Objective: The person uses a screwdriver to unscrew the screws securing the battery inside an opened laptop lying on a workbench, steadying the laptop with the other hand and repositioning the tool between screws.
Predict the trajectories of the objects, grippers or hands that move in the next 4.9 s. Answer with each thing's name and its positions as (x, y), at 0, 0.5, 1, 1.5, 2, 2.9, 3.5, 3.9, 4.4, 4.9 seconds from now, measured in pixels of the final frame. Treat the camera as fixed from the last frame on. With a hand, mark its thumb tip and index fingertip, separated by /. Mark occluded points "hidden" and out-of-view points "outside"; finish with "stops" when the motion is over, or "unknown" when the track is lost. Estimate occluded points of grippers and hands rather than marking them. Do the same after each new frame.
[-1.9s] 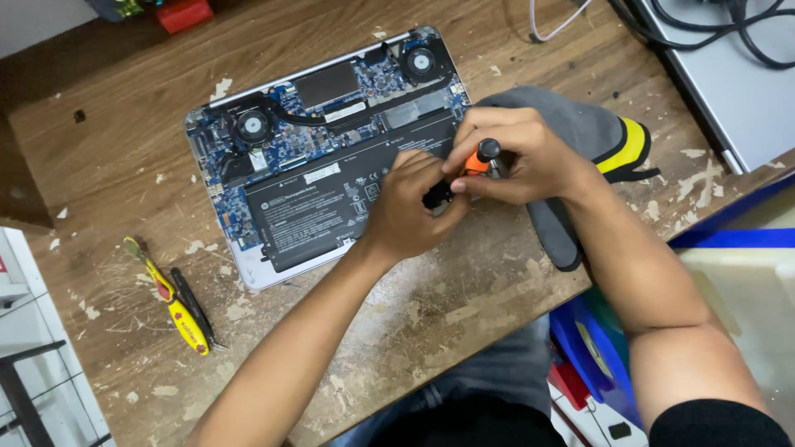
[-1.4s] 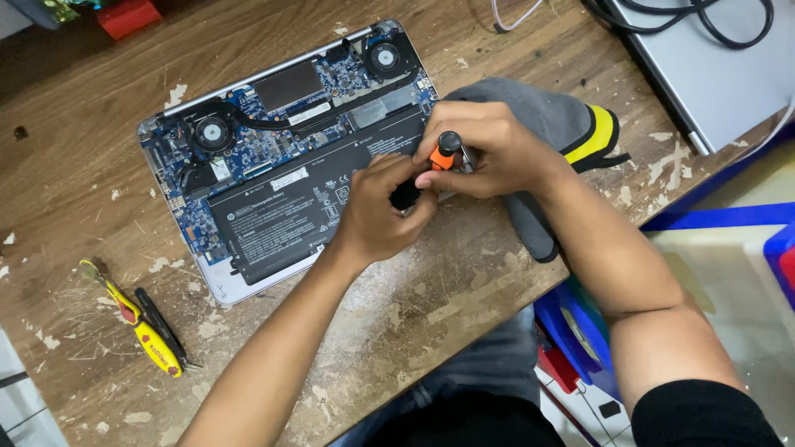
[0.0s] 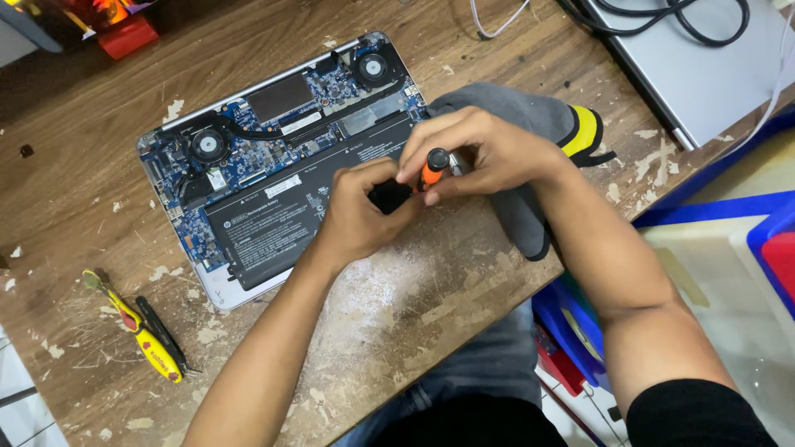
orange and black screwdriver: (432, 173) (424, 165) (419, 169) (417, 163) (415, 159) (415, 171) (417, 170) (425, 172) (426, 166) (426, 174)
right hand: (415, 204)/(395, 183) (417, 189)/(400, 164) (414, 184)/(400, 171) (411, 182)/(407, 172) (414, 173)/(401, 158) (414, 175)/(404, 168) (411, 184)/(406, 176) (416, 197)/(409, 167) (415, 191)/(407, 164) (422, 196)/(410, 173)

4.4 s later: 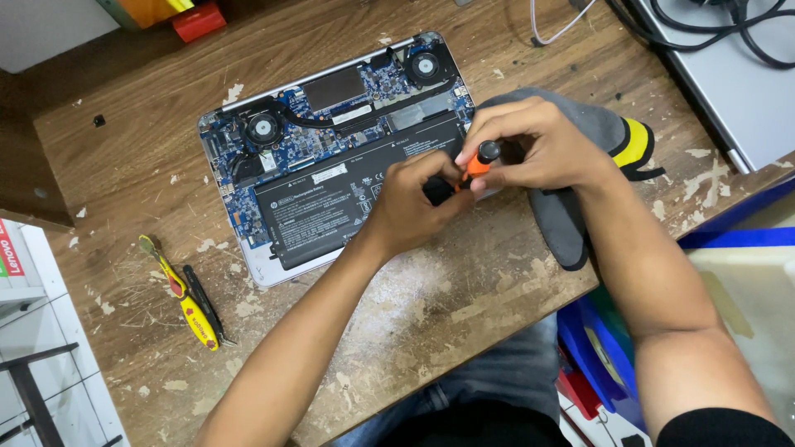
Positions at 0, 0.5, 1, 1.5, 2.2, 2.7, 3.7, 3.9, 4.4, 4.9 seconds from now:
orange and black screwdriver: (478, 164) (477, 172) (477, 175) (479, 170) (469, 179) (477, 176) (481, 171) (472, 166) (470, 170) (480, 166)
right hand: (465, 188)/(459, 161) (471, 193)/(461, 169) (473, 196)/(458, 171) (471, 194)/(457, 168) (473, 184)/(459, 167) (475, 189)/(463, 166) (473, 192)/(463, 173) (475, 176)/(452, 162) (474, 170)/(455, 163) (472, 185)/(460, 156)

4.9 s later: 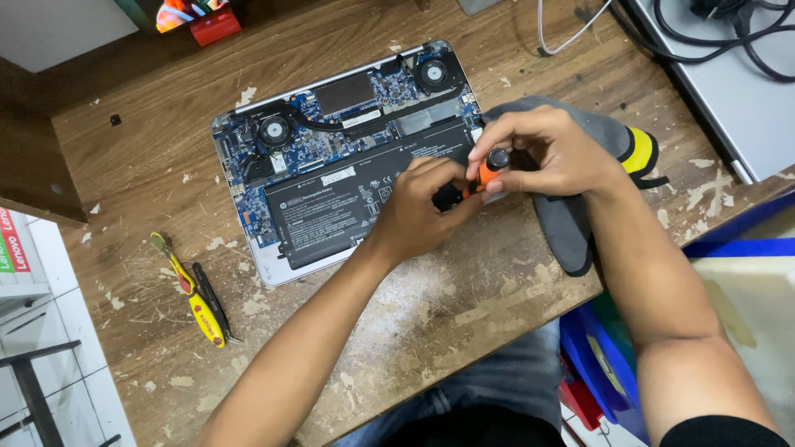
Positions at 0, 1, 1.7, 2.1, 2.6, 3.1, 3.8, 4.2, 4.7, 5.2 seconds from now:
orange and black screwdriver: (488, 171) (480, 173) (485, 178) (477, 183) (481, 180) (485, 180) (489, 172) (491, 172) (487, 174) (483, 167)
left hand: (488, 197)/(472, 188) (484, 200)/(470, 196) (489, 201)/(468, 192) (481, 207)/(462, 202) (489, 201)/(464, 193) (491, 201)/(469, 187) (488, 200)/(475, 184) (491, 201)/(474, 187) stops

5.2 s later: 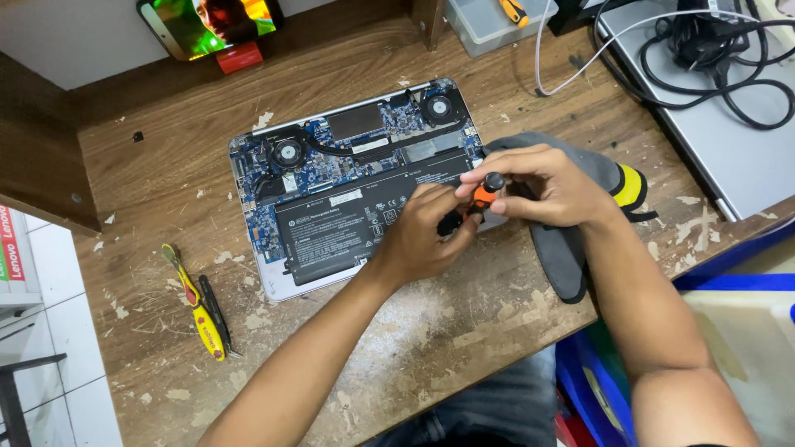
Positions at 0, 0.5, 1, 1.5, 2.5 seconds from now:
left hand: (481, 220)/(471, 215) (483, 219)/(473, 212) (482, 220)/(475, 212) (488, 225)/(471, 212) (479, 221)/(460, 161)
right hand: (485, 206)/(463, 181) (482, 207)/(461, 167) (481, 218)/(465, 185) (480, 221)/(469, 198) (446, 210)/(455, 220)

